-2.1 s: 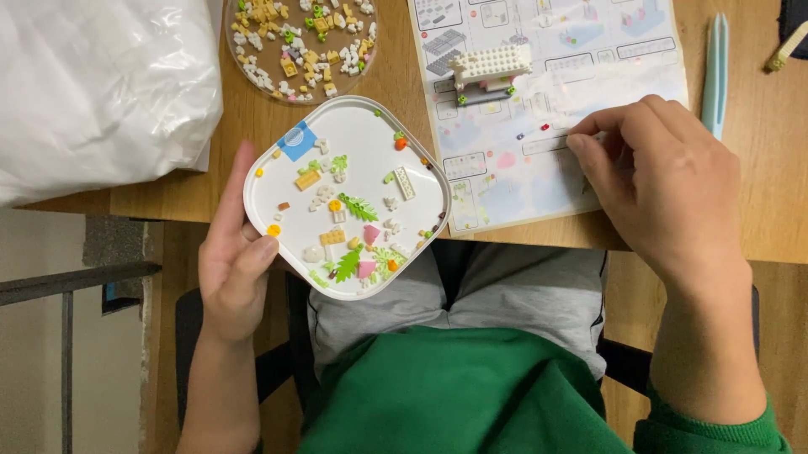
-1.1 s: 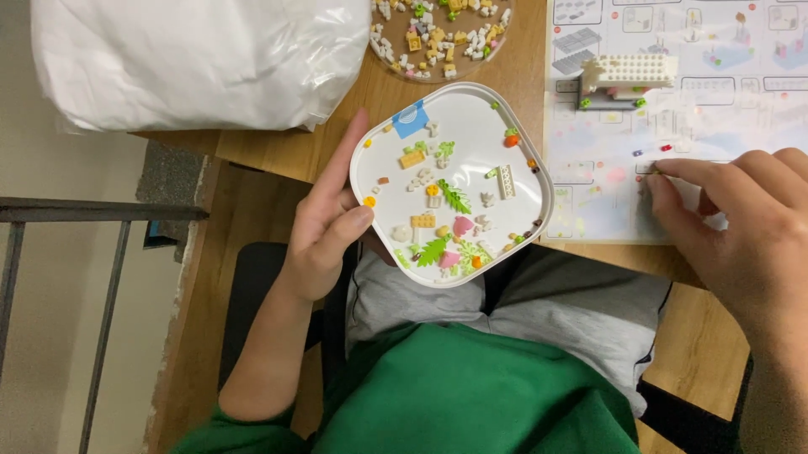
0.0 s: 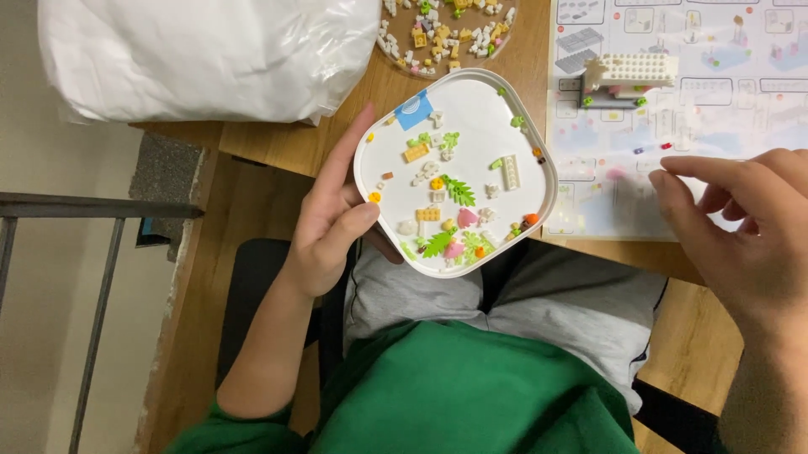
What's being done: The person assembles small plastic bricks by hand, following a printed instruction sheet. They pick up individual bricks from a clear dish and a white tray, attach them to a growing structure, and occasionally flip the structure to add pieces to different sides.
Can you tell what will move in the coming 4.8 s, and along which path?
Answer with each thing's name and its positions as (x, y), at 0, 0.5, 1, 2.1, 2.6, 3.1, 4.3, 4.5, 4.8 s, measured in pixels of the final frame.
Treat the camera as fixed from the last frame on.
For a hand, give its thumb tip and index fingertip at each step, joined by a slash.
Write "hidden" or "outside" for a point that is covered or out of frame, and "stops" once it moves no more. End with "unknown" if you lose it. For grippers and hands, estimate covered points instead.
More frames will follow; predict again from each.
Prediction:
tiny yellow brick: (370, 137) (370, 137) (370, 137) hidden hidden hidden (661, 136) (691, 157) (682, 166)
right hand: (663, 174)/(667, 168) (472, 178)/(482, 168) (396, 141)/(403, 153) (386, 133)/(395, 148) (394, 126)/(404, 151) (412, 128)/(421, 148) (670, 140)/(670, 137) (705, 161)/(714, 154) (699, 168)/(699, 161)

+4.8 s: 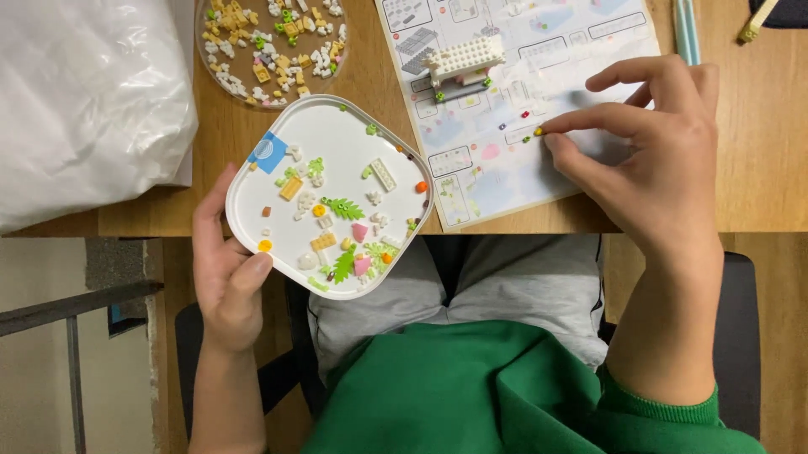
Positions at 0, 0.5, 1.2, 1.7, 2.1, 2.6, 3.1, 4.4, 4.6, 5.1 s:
left hand: (266, 259)/(230, 175) (265, 260)/(231, 174) (266, 260)/(231, 173) (266, 258)/(232, 173) (267, 259)/(232, 173) (266, 259)/(233, 173) (267, 257)/(235, 172) (273, 255)/(237, 171) (275, 260)/(232, 171) (316, 289)/(240, 169)
right hand: (552, 129)/(548, 124) (556, 140)/(562, 136) (551, 131)/(556, 129) (550, 126)/(554, 127) (552, 126)/(555, 129) (549, 128)/(554, 128) (556, 123)/(563, 125) (458, 194)/(448, 196) (449, 205)/(441, 195) (455, 196)/(444, 174)

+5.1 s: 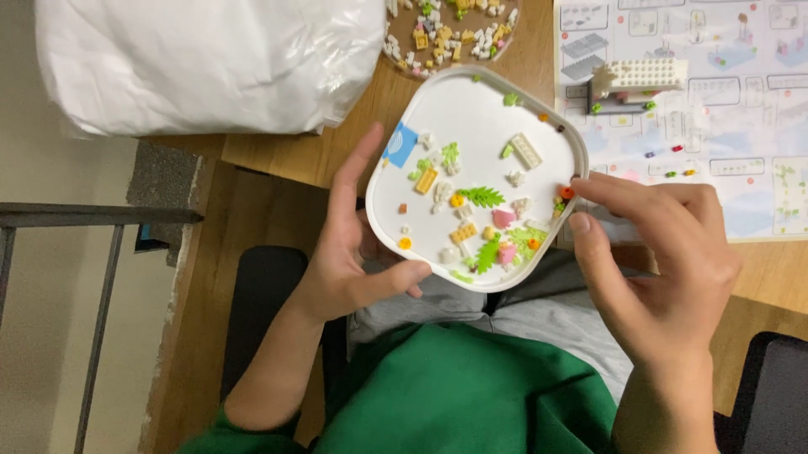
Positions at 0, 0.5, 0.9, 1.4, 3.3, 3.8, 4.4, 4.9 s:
white square tray: (476, 179) (465, 190) (463, 185) (462, 190) (451, 174) (449, 177) (446, 182) (448, 186)
tiny tan brick: hidden hidden hidden hidden hidden hidden (792, 113) (784, 213)
left hand: (424, 269)/(375, 133) (436, 282)/(380, 134) (437, 275)/(375, 133) (438, 260)/(390, 152) (439, 266)/(362, 124) (440, 273)/(368, 129) (437, 277)/(366, 138) (438, 276)/(366, 138)
right hand: (585, 213)/(580, 188) (560, 196)/(550, 165) (551, 175)/(540, 145) (560, 159)/(542, 135) unknown

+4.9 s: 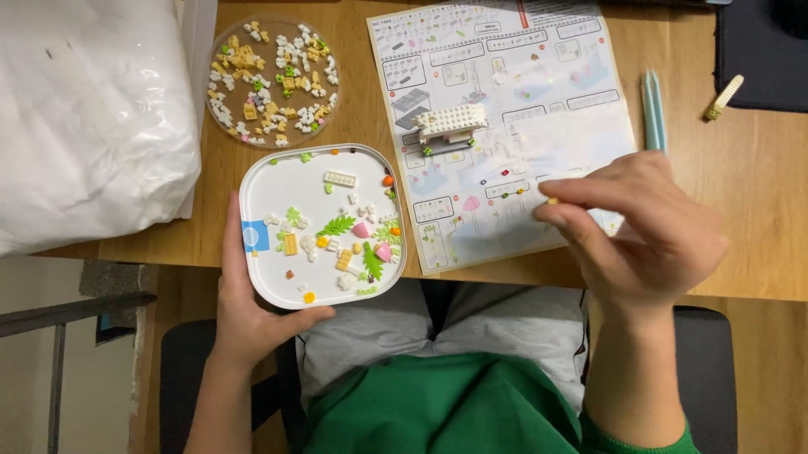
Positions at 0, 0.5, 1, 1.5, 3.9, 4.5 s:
tiny tan brick: (552, 201) (521, 165) stops
right hand: (538, 200)/(557, 188) (530, 169)/(521, 152) (540, 171)/(532, 141) (529, 121)/(510, 91) (434, 52)/(462, 40) (547, 175)/(563, 168)

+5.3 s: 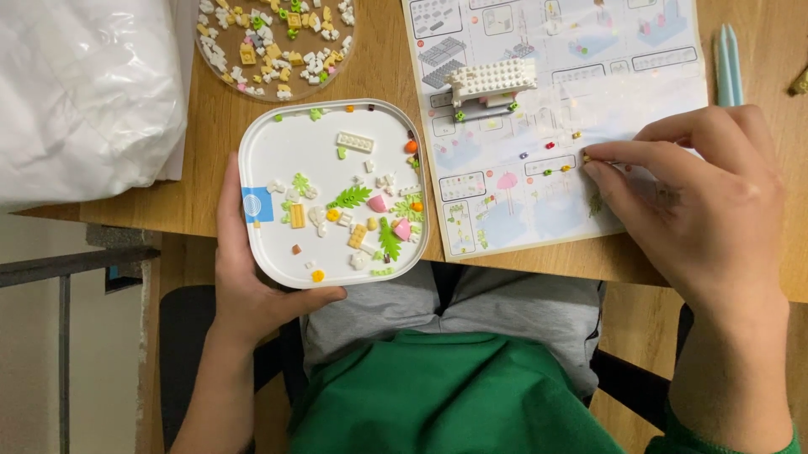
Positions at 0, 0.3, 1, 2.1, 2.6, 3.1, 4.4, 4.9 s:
left hand: (336, 294)/(233, 159) (339, 294)/(233, 161) (337, 294)/(237, 158) (352, 289)/(237, 163) stops
right hand: (593, 150)/(600, 145) (593, 153)/(597, 148) (589, 152)/(600, 149) (582, 170)/(582, 163) (421, 250)/(404, 230) (294, 218)/(281, 212) (376, 229)/(379, 201) (388, 214)/(379, 180)

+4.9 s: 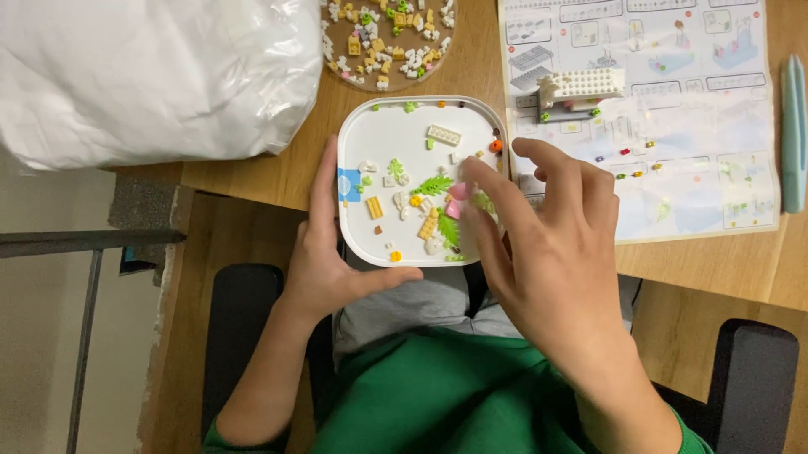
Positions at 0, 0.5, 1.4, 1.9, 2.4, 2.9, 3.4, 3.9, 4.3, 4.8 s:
white square tray: (423, 182) (427, 184) (424, 191) (425, 191) (412, 187) (406, 183) (406, 173) (408, 169) (408, 170) (414, 174)
small lime green brick: hidden hidden hidden hidden (658, 32) (684, 154) (672, 150) (671, 149) (670, 146) hidden
left hand: (415, 274)/(330, 141) (418, 278)/(331, 142) (410, 283)/(329, 150) (411, 282)/(329, 150) (403, 278)/(317, 147) stops
right hand: (469, 202)/(467, 169) (479, 231)/(460, 183) (404, 18)/(404, 10) (420, 21)/(424, 10) (690, 48)/(723, 65) (697, 153)/(705, 154) (686, 145)/(693, 149) (685, 146)/(694, 146) (695, 142)/(692, 139) (674, 151)/(675, 132)

